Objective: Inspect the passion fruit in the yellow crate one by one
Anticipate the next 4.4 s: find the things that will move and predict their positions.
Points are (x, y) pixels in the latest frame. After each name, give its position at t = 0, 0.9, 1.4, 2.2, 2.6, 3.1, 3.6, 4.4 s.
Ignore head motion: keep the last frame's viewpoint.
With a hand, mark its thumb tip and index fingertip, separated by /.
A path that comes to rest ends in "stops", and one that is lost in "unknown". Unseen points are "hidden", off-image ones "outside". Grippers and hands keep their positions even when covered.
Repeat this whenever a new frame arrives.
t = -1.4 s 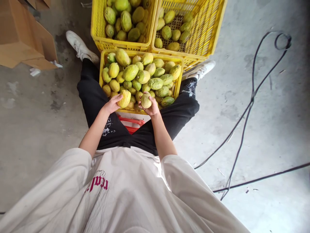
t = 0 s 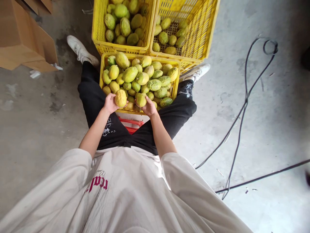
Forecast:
ridged yellow passion fruit: (121, 98) (119, 96) (115, 94) (118, 97) (114, 96) (116, 95) (119, 98) (122, 98)
left hand: (118, 91)/(125, 89) (116, 87)/(122, 87) (110, 88)/(116, 87) (115, 89)/(120, 88) (113, 88)/(117, 88) (111, 87)/(118, 87) (119, 86)/(122, 88) (119, 89)/(125, 89)

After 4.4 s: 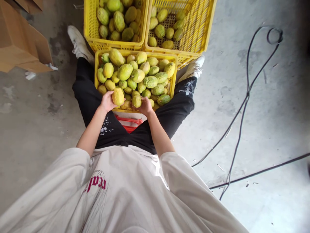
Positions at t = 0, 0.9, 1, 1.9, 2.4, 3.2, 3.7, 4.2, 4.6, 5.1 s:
ridged yellow passion fruit: (118, 96) (120, 98) (121, 98) (121, 100) (120, 100) (121, 96) (125, 97) (122, 99) (123, 98) (123, 101)
left hand: (115, 88)/(121, 87) (117, 91)/(122, 90) (118, 92)/(122, 91) (120, 94)/(121, 94) (124, 92)/(123, 95) (121, 88)/(124, 91) (124, 93)/(126, 91) (122, 90)/(124, 94) (121, 91)/(126, 91) (127, 96)/(126, 95)
right hand: (139, 99)/(137, 94) (135, 96)/(134, 94) (134, 97)/(134, 95) (133, 98)/(136, 95) (139, 93)/(136, 95) (143, 92)/(138, 92) (138, 95)/(136, 96) (139, 95)/(135, 95) (135, 96)/(135, 95) (133, 101)/(134, 96)

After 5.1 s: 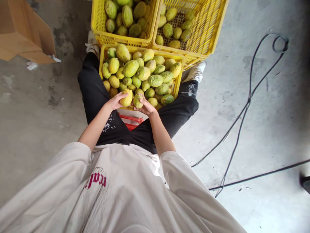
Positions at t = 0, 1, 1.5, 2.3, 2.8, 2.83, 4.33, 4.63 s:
ridged yellow passion fruit: (126, 98) (127, 98) (128, 99) (128, 100) (128, 99) (128, 99) (127, 105) (122, 75)
left hand: (131, 94)/(129, 93) (130, 95)/(131, 94) (126, 96)/(131, 95) (133, 95)/(132, 96) (132, 96)/(128, 94) (132, 96)/(128, 95) (136, 106)/(131, 104) (130, 80)/(123, 66)
right hand: (136, 99)/(137, 94) (135, 100)/(136, 94) (137, 98)/(136, 95) (133, 102)/(136, 93) (138, 102)/(136, 95) (137, 102)/(136, 95) (133, 101)/(134, 101) unknown

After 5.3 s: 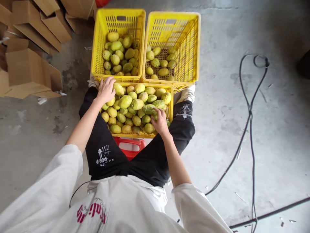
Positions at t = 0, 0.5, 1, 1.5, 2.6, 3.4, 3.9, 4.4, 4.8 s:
large yellow passion fruit: (119, 89) (119, 89) (119, 89) (121, 91) hidden (128, 130) stops
mottled green passion fruit: (150, 109) (150, 109) (150, 109) (148, 112) (142, 133) stops
left hand: (120, 90)/(119, 79) (125, 77)/(123, 76) (124, 76)/(122, 79) (123, 93)/(125, 91) unknown
right hand: (151, 117)/(150, 108) (147, 117)/(148, 107) (145, 117)/(146, 106) (144, 117)/(144, 109) (143, 125)/(141, 124) (140, 125)/(139, 121) (138, 124)/(141, 120) unknown

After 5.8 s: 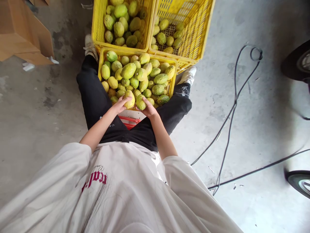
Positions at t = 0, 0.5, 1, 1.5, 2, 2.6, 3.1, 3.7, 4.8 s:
left hand: (135, 97)/(132, 94) (133, 96)/(131, 94) (132, 100)/(133, 93) (130, 98)/(130, 93) (133, 97)/(131, 95) (126, 93)/(130, 89) (132, 95)/(132, 92) (130, 92)/(131, 93) (127, 88)/(131, 94)

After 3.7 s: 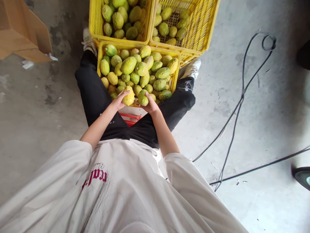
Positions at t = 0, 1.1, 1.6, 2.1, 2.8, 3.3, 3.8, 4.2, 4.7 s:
left hand: (130, 89)/(131, 89) (127, 84)/(131, 90) (129, 88)/(131, 88) (130, 89)/(131, 89) (127, 88)/(131, 86) (126, 85)/(130, 87) (125, 84)/(133, 84) (126, 83)/(133, 84) (129, 86)/(134, 86)

